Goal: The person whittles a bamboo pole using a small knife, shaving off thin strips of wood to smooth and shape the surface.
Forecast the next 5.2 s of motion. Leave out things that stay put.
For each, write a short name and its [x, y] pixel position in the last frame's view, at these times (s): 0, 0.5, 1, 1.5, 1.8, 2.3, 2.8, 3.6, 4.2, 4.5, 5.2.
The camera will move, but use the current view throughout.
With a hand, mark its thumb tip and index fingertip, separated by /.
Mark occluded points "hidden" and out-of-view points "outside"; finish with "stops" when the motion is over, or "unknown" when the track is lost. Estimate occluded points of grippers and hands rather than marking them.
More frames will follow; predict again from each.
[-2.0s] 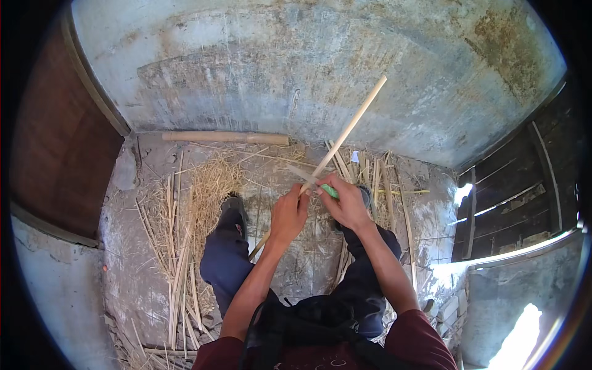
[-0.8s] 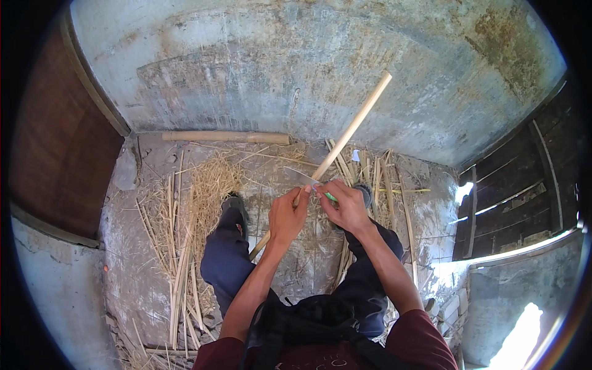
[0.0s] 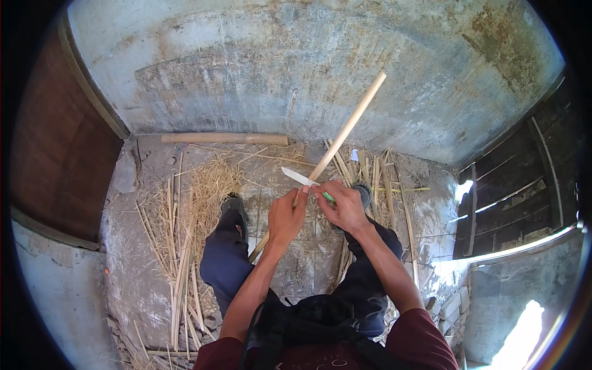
long pale bamboo strip: [321, 166] [323, 167] [323, 171] [322, 172] [324, 174] [326, 175] [328, 180] [323, 186] [305, 175] [309, 171] [318, 168]
small green-handled knife: [311, 183] [312, 183] [315, 184] [315, 185] [317, 186] [319, 186] [358, 163] [385, 148] [379, 138] [312, 177] [309, 187]
left hand: [305, 188]/[301, 202] [307, 188]/[305, 195] [307, 193]/[304, 202] [307, 195]/[302, 204] [308, 196]/[303, 205] [309, 198]/[305, 206] [310, 202]/[305, 211] [303, 210]/[297, 217] [289, 200]/[288, 206] [291, 198]/[289, 197] [305, 192]/[303, 194]
right hand: [320, 196]/[318, 190] [320, 196]/[320, 190] [325, 196]/[323, 191] [324, 199]/[323, 193] [328, 197]/[325, 191] [329, 198]/[327, 193] [366, 175]/[365, 170] [383, 153]/[384, 149] [383, 141]/[379, 138] [321, 185]/[322, 178] [318, 196]/[320, 191]

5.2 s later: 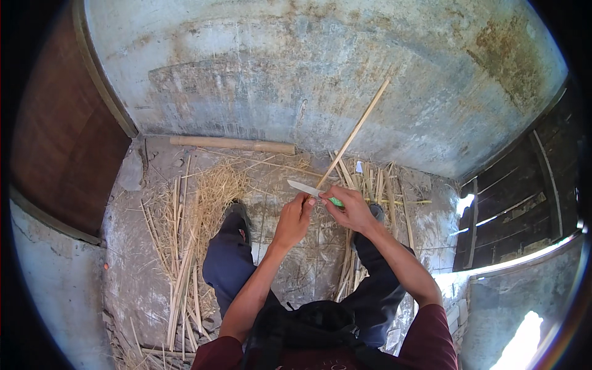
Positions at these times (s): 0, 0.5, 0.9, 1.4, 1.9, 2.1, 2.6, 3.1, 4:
long pale bamboo strip: [326, 176] [327, 182] [328, 184] [324, 179] [328, 184] [329, 184] [331, 187] stops
small green-handled knife: [317, 193] [322, 195] [324, 195] [349, 174] [320, 197] [321, 196] [377, 159] [325, 195] [329, 195]
left hand: [313, 198]/[310, 200] [313, 203]/[312, 204] [313, 204]/[311, 205] [307, 204]/[304, 208] [313, 205]/[310, 211] [312, 206]/[312, 213] [312, 211]/[310, 219] [316, 209]/[311, 207] [319, 210]/[312, 212]
right hand: [326, 202]/[328, 198] [331, 204]/[330, 199] [335, 202]/[333, 199] [356, 182]/[356, 178] [329, 207]/[329, 202] [331, 207]/[330, 202] [379, 170]/[379, 168] [334, 205]/[334, 200] [337, 205]/[337, 201]

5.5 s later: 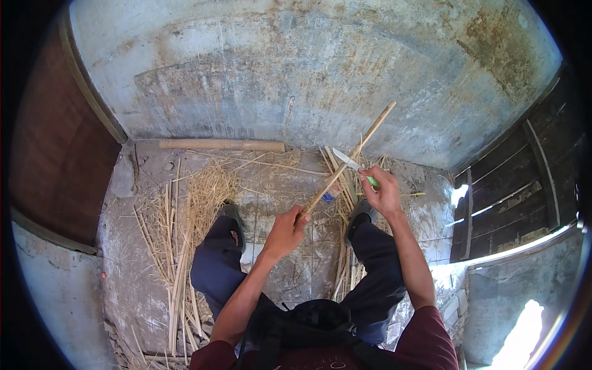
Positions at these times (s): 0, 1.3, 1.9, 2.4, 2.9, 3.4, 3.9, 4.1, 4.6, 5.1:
long pale bamboo strip: [327, 186] [312, 187] [313, 185] [311, 181] [314, 184] [313, 190] [317, 186] [320, 193] [326, 199] [328, 176]
small green-handled knife: [357, 167] [322, 181] [311, 196] [329, 182] [305, 200] [344, 171] [330, 178] [354, 164] [384, 151] [353, 168]
left hand: [308, 216]/[302, 216] [294, 210]/[297, 219] [297, 209]/[299, 213] [294, 209]/[294, 214] [296, 211]/[296, 214] [298, 214]/[293, 218] [299, 214]/[293, 217] [300, 220]/[295, 222] [306, 224]/[300, 227] [310, 205]/[306, 205]
right hand: [364, 176]/[364, 174] [328, 193]/[333, 174] [320, 206]/[320, 202] [338, 191]/[337, 187] [314, 210]/[313, 204] [351, 178]/[352, 175] [338, 188]/[337, 183] [356, 173]/[356, 168] [386, 161]/[389, 157] [358, 178]/[355, 177]

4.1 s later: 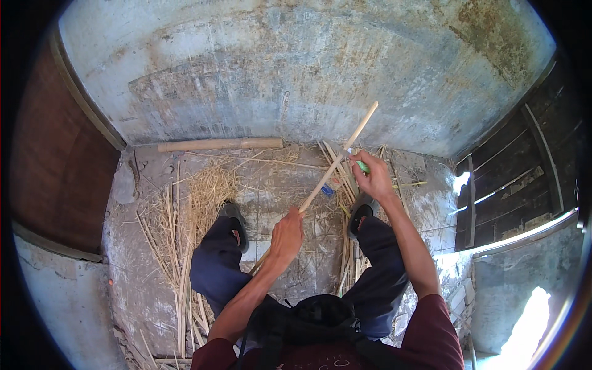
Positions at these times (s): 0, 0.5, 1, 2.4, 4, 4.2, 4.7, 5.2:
long pale bamboo strip: [318, 187] [325, 193] [326, 169] [334, 175] [320, 181] [324, 178] stops
small green-handled knife: [351, 155] [381, 141] [351, 160] [342, 167] [331, 180] [330, 182] [327, 185] [331, 182]
left hand: [300, 215]/[295, 217] [306, 219]/[301, 222] [308, 200]/[305, 199] [331, 183]/[331, 196] [323, 192]/[314, 204] [323, 194]/[315, 206] [324, 197]/[317, 208] [320, 199]/[311, 210]
right hand: [353, 164]/[353, 160] [383, 151]/[386, 147] [356, 170]/[353, 169] [352, 178]/[353, 165] [337, 186]/[337, 179] [337, 190]/[337, 186] [337, 194]/[335, 189] [342, 191]/[339, 186]

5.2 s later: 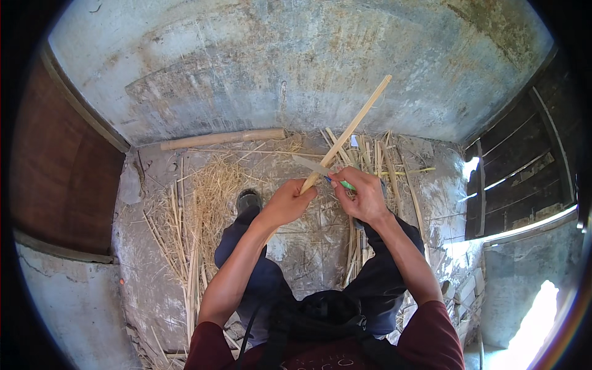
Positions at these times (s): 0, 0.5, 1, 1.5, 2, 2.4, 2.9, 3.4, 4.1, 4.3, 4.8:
long pale bamboo strip: [322, 166] [319, 166] [320, 171] [322, 166] [330, 170] [328, 180] [324, 181] [322, 182] [311, 198] [308, 207] [297, 229]
small green-handled knife: [326, 173] [356, 150] [349, 157] [326, 175] [327, 178] [348, 149] [329, 167] [329, 165] [350, 131] [355, 124] [362, 115]
left hand: [316, 191]/[307, 203] [314, 193]/[302, 206] [314, 198]/[304, 207] [324, 195]/[315, 196] [327, 203]/[320, 203] [323, 211]/[315, 216] [320, 217]/[312, 221] [315, 222]/[309, 225] [299, 249]/[294, 254] [294, 257]/[289, 263] [282, 274]/[278, 275]
right hand: [338, 182]/[334, 177] [363, 156]/[364, 155] [359, 165]/[358, 155] [339, 182]/[334, 173] [338, 183]/[332, 170] [351, 163]/[347, 154] [339, 174]/[332, 160] [339, 169]/[336, 157] [360, 143]/[357, 133] [362, 138]/[360, 129] [369, 130]/[367, 126]

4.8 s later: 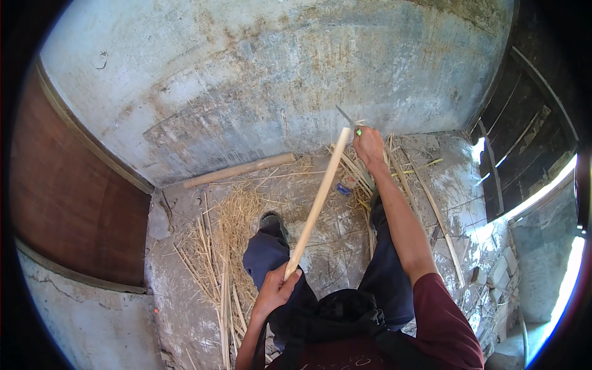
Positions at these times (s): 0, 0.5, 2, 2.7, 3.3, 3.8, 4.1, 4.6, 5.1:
long pale bamboo strip: [307, 229] [296, 215] [293, 200] [291, 204] [288, 199] [296, 197] [298, 197] stops
small green-handled knife: [352, 123] [362, 131] [294, 211] [299, 202] [300, 193] [306, 204] [302, 209] [312, 192] [308, 202]
left hand: [298, 271]/[296, 273] [293, 253]/[294, 260] [291, 225]/[299, 221] [287, 227]/[296, 225] [288, 230]/[289, 220] [299, 228]/[293, 221] [301, 224]/[296, 223] [304, 228]/[297, 230] [302, 229]/[302, 231]
right hand: [360, 134]/[359, 131] [359, 134]/[365, 127] [305, 217]/[304, 212] [309, 207]/[309, 202] [310, 202]/[313, 183] [317, 205]/[311, 198] [314, 208]/[307, 202] [320, 196]/[315, 191] [318, 201]/[312, 195]

